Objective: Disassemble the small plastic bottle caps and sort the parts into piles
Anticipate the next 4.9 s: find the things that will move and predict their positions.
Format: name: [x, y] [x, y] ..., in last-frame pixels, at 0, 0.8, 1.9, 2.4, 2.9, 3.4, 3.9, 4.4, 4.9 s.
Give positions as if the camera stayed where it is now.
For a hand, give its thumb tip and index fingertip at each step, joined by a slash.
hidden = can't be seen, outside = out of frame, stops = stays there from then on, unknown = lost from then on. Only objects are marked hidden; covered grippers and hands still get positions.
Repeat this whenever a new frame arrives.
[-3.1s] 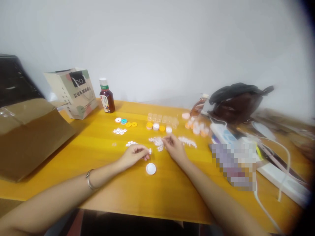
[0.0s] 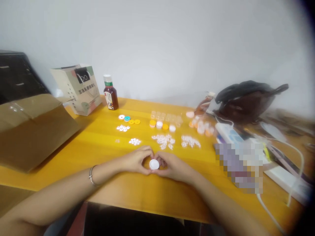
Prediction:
white round cap: [154, 165] hidden [166, 125] stops
small white plug: hidden [152, 167] [153, 167] hidden hidden hidden [140, 141] [138, 141] hidden
left hand: [151, 172]/[153, 162] [151, 172]/[153, 162] [152, 171]/[156, 161] [153, 165]/[154, 162] [154, 163]/[151, 161] [152, 161]/[151, 161] [140, 141]/[139, 143] [137, 139]/[135, 142] [156, 162]/[155, 160]

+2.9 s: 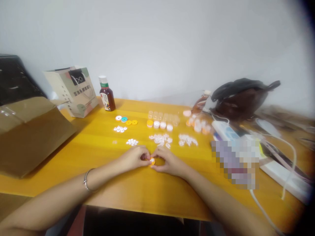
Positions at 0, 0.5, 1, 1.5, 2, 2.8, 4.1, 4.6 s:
left hand: [151, 162]/[148, 161] [150, 161]/[149, 161] [137, 142]/[137, 143] [134, 140]/[132, 142] [153, 162]/[153, 160] [155, 159]/[153, 159] [149, 158]/[149, 157] [148, 158]/[148, 159]

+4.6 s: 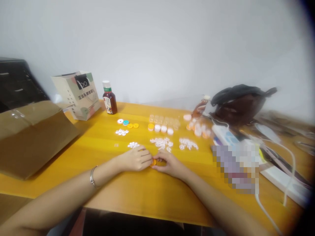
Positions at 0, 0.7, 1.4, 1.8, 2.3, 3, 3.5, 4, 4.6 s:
orange plastic disc: [154, 162] [156, 162] [152, 162] [153, 161] [158, 158] [131, 125] stops
left hand: [149, 162]/[149, 162] [151, 162]/[152, 161] [114, 146]/[114, 145] [112, 146]/[118, 146] [149, 162]/[156, 161] [130, 125]/[129, 126] [132, 125]/[131, 126] [152, 169]/[156, 153] [152, 164]/[154, 166]
right hand: [153, 167]/[153, 162] [153, 166]/[155, 163] [155, 166]/[154, 161] [156, 166]/[154, 160] [158, 163]/[156, 156] [159, 155]/[157, 149] [162, 154]/[159, 150] [195, 131]/[197, 125] [198, 132]/[199, 125]

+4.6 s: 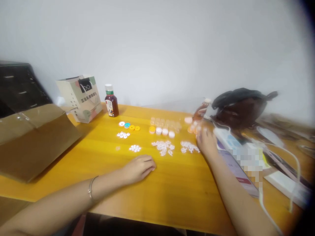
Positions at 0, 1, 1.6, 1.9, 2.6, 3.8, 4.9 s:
left hand: [154, 168]/[156, 169] [132, 135]/[134, 131] [156, 175]/[151, 167] [160, 176]/[151, 167] [153, 177]/[151, 167] [155, 179]/[150, 167] [153, 176]/[153, 167]
right hand: [199, 135]/[200, 128] [157, 168]/[154, 158] [152, 172]/[161, 164] [150, 168]/[161, 171] [154, 171]/[156, 171] [151, 183]/[156, 161] [152, 171]/[154, 163]

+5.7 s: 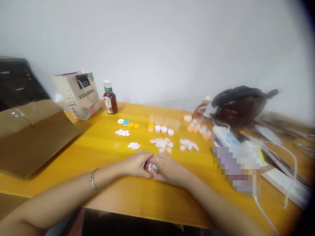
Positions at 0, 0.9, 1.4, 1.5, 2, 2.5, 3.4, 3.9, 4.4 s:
clear plastic cover: [154, 167] [156, 161] [176, 123] [174, 123] [173, 124] hidden hidden hidden hidden
white plastic ring insert: hidden hidden [153, 168] [154, 168] [153, 168] [152, 166] [152, 166] [160, 153] [158, 152]
left hand: [150, 174]/[149, 165] [152, 175]/[152, 165] [153, 177]/[150, 166] [153, 177]/[151, 166] [153, 177]/[150, 166] [152, 175]/[149, 165] [151, 173]/[149, 166] [154, 184]/[149, 167] [155, 157]/[155, 151]
right hand: [154, 170]/[149, 168] [157, 166]/[152, 159] [177, 121]/[178, 120] [175, 122]/[176, 121] [172, 123]/[174, 122] [152, 172]/[152, 168] [153, 165]/[151, 166] [157, 155]/[158, 156] [157, 154]/[156, 159]

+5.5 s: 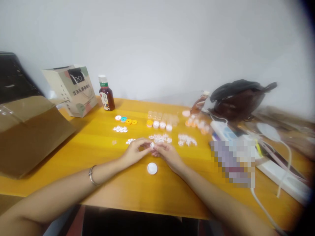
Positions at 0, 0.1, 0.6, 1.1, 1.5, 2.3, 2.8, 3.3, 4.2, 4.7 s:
white plastic ring insert: [153, 146] [153, 146] [154, 150] [155, 146] [154, 146] [163, 138] hidden hidden hidden hidden
small white valve piece: hidden hidden hidden [152, 146] [151, 146] [146, 141] [146, 141] [147, 141] [150, 146] [151, 147]
left hand: [152, 149]/[153, 144] [152, 149]/[154, 144] [151, 151]/[154, 149] [150, 148]/[154, 143] [151, 149]/[153, 144] [147, 145]/[147, 140] [146, 145]/[148, 140] [147, 142]/[149, 137] [150, 145]/[149, 149] [150, 144]/[150, 150]
right hand: [154, 146]/[154, 147] [154, 146]/[153, 146] [153, 147]/[152, 149] [156, 144]/[154, 146] [154, 145]/[157, 147] [163, 136]/[162, 137] [155, 138]/[153, 138] [155, 140]/[151, 138] [151, 145]/[151, 144] [153, 143]/[153, 149]

